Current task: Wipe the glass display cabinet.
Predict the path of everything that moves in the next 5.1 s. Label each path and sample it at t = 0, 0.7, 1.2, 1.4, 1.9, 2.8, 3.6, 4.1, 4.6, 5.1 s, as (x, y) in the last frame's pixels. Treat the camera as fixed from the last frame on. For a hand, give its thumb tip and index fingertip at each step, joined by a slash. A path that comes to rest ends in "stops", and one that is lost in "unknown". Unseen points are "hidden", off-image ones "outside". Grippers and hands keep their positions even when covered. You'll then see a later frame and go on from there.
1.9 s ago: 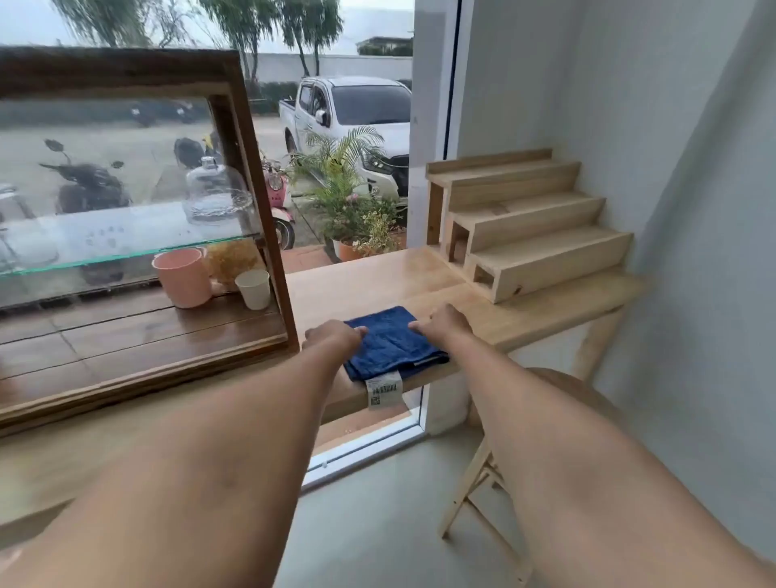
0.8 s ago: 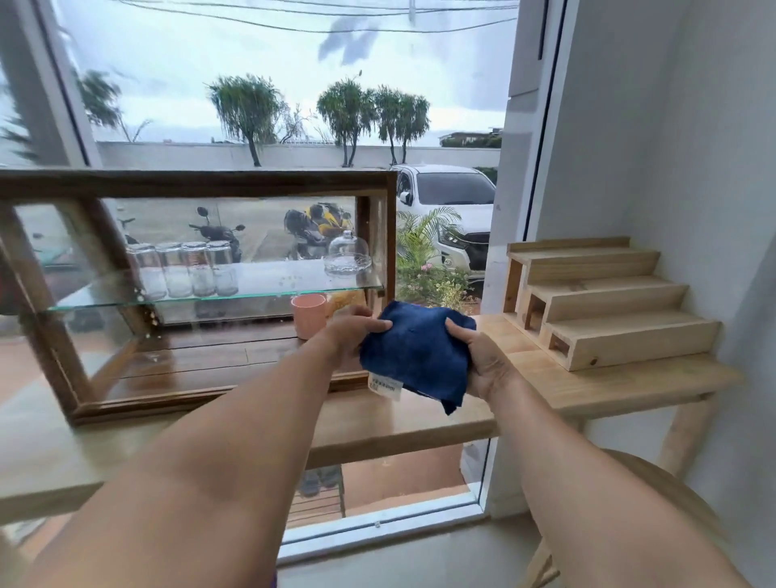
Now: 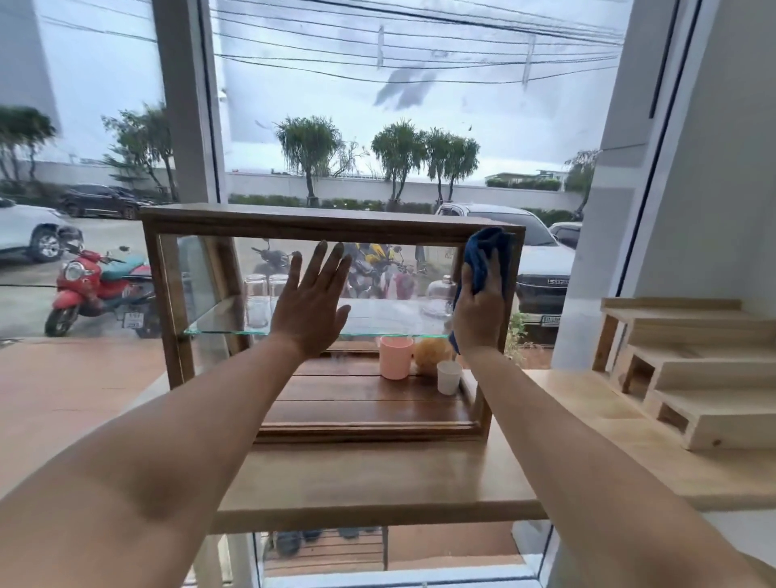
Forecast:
blue rag with white tag: (484, 261) (407, 286) (448, 283) (401, 298) (439, 277) (429, 306) (456, 360) (450, 302) (429, 271) (420, 289)
left hand: (348, 305)/(343, 255) (348, 304)/(343, 258) (349, 303)/(343, 258) (350, 302)/(343, 258) (349, 303)/(343, 259) (360, 323)/(356, 275) (360, 332)/(357, 279) (347, 348)/(336, 285) (345, 359)/(335, 297) (336, 364)/(333, 296)
right hand: (466, 269)/(482, 251) (391, 312)/(384, 277) (436, 300)/(441, 267) (391, 315)/(375, 288) (424, 296)/(429, 259) (429, 323)/(404, 295) (463, 374)/(434, 353) (432, 321)/(426, 286) (429, 288)/(405, 258) (421, 304)/(396, 279)

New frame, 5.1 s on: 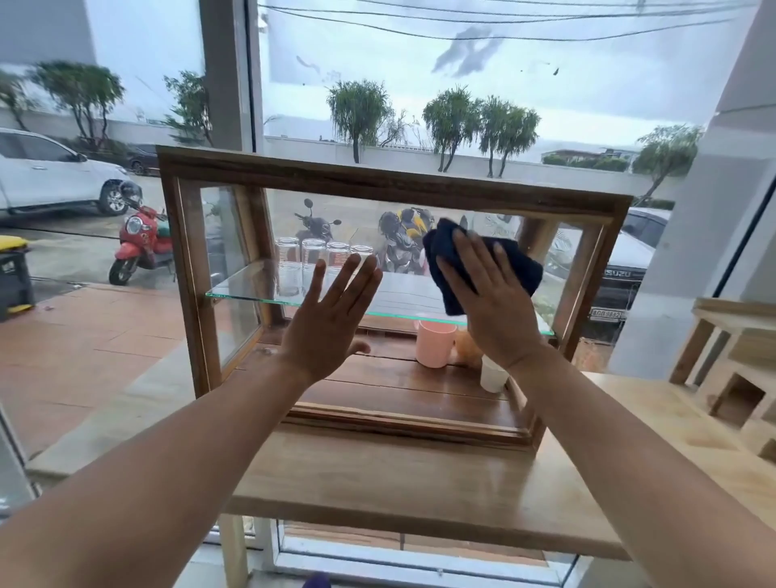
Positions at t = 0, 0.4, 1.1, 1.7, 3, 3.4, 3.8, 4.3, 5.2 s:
blue rag with white tag: (478, 267) (426, 353) (461, 298) (471, 300) (489, 363) (429, 401) (515, 422) (516, 409) (479, 289)
left hand: (368, 345)/(370, 267) (369, 343)/(361, 266) (368, 345)/(360, 267) (370, 341)/(360, 266) (364, 378)/(372, 312) (361, 372)/(378, 321) (362, 384)/(382, 327) (361, 385)/(382, 326) (359, 378)/(375, 314)
right hand: (476, 285)/(448, 251) (435, 364)/(403, 346) (467, 310)/(434, 283) (472, 315)/(448, 281) (494, 374)/(459, 355) (439, 416)/(403, 400) (530, 436)/(491, 415) (528, 418)/(491, 406) (493, 309)/(458, 273)

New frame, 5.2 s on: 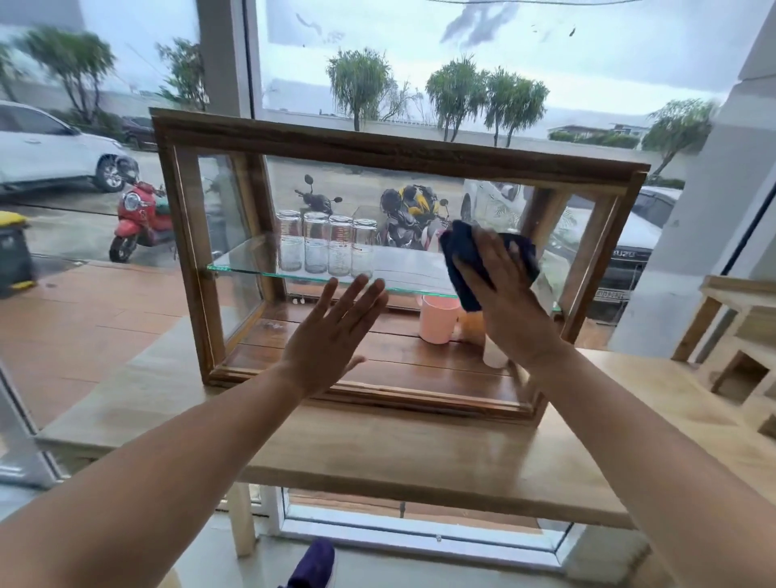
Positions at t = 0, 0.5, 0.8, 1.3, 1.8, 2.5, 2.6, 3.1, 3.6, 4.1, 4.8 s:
blue rag with white tag: (485, 263) (436, 312) (423, 211) (400, 240) (398, 311) (336, 290) (338, 343) (329, 280) (365, 212) (365, 222) (304, 193)
left hand: (362, 353)/(378, 289) (356, 337)/(366, 270) (323, 289)/(305, 212) (320, 297)/(307, 222) (321, 298)/(310, 225) (268, 310)/(251, 227) (262, 319)/(254, 233) (256, 324)/(253, 237) (255, 325)/(251, 235) (254, 323)/(251, 236) (226, 330)/(209, 251)
right hand: (499, 283)/(464, 246) (447, 322)/(411, 302) (427, 233)/(399, 188) (415, 256)/(376, 226) (411, 323)/(368, 296) (353, 302)/(315, 274) (362, 350)/(318, 337) (337, 298)/(304, 266) (368, 238)/(345, 193) (373, 245)/(338, 202) (298, 208)/(279, 175)

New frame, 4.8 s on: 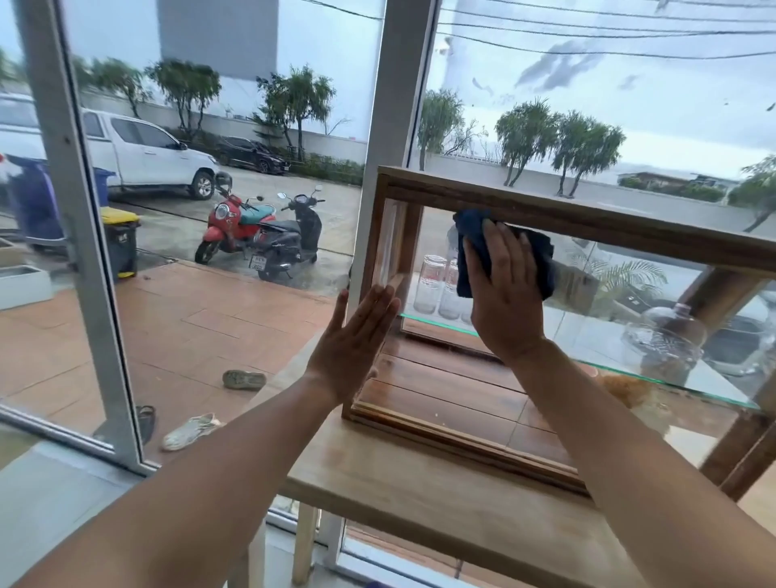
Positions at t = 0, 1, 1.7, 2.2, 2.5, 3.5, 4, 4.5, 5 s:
blue rag with white tag: (501, 256) (452, 319) (456, 332) (415, 361) (464, 272) (394, 403) (472, 430) (460, 426) (556, 268)
left hand: (379, 371)/(389, 297) (367, 357)/(387, 305) (389, 304)/(394, 216) (371, 322)/(389, 219) (365, 325)/(385, 230) (345, 354)/(376, 312) (344, 355)/(371, 311) (351, 353)/(370, 312) (360, 368)/(373, 313)
right hand: (491, 269)/(478, 236) (450, 330)/(423, 307) (471, 332)/(436, 321) (417, 366)/(397, 347) (476, 289)/(446, 257) (397, 420)/(378, 400) (485, 444)/(458, 429) (473, 439)/(442, 426) (557, 289)/(530, 252)

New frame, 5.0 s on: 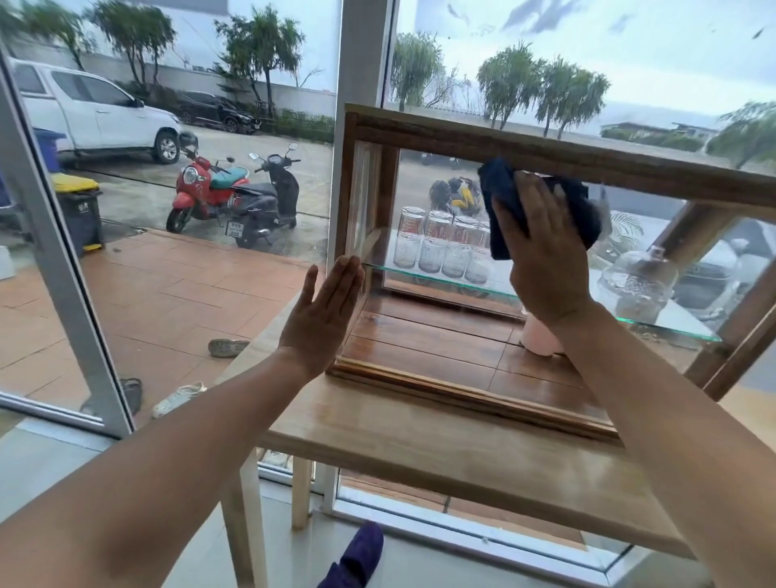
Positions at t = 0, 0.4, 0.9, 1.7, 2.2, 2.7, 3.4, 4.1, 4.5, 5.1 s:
blue rag with white tag: (535, 210) (447, 375) (431, 282) (400, 273) (418, 218) (466, 199) (467, 249) (417, 292) (428, 200) (405, 276)
left hand: (342, 323)/(351, 265) (342, 320)/(349, 264) (345, 320)/(351, 268) (358, 332)/(333, 298) (363, 354)/(329, 312) (371, 389)/(318, 335) (361, 385)/(315, 360) (349, 391)/(318, 361) (334, 389)/(319, 361) (321, 384)/(320, 360)
right hand: (536, 231)/(509, 193) (459, 388)/(435, 379) (436, 298)/(407, 273) (406, 283)/(379, 266) (418, 231)/(393, 205) (463, 216)/(437, 180) (468, 262)/(441, 231) (422, 306)/(395, 282) (426, 216)/(405, 187) (411, 287)/(386, 261)

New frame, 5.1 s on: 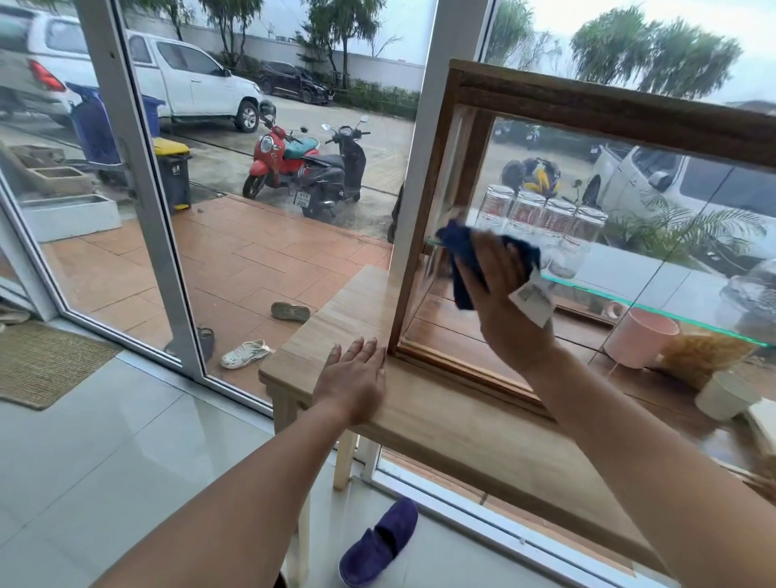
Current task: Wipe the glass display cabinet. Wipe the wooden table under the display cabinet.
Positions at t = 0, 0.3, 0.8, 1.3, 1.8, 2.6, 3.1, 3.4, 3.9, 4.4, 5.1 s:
blue rag with white tag: (487, 263) (450, 309) (514, 375) (495, 363) (554, 373) (644, 310) (641, 404) (729, 345) outside outside (506, 437)
left hand: (381, 365)/(381, 340) (381, 366)/(381, 341) (408, 379)/(427, 341) (415, 378)/(426, 340) (414, 380)/(426, 342) (424, 405)/(458, 359) (518, 425)/(549, 375) (514, 424)/(552, 382) (522, 421)/(553, 384) (504, 429)/(505, 396) (423, 403)/(421, 370)
right hand: (494, 275)/(468, 244) (447, 326)/(427, 292) (521, 381)/(494, 362) (497, 379)/(469, 362) (554, 386)/(531, 366) (652, 343)/(619, 287) (672, 427)/(626, 400) (718, 367)/(691, 318) outside outside/(766, 498) (464, 456)/(466, 420)

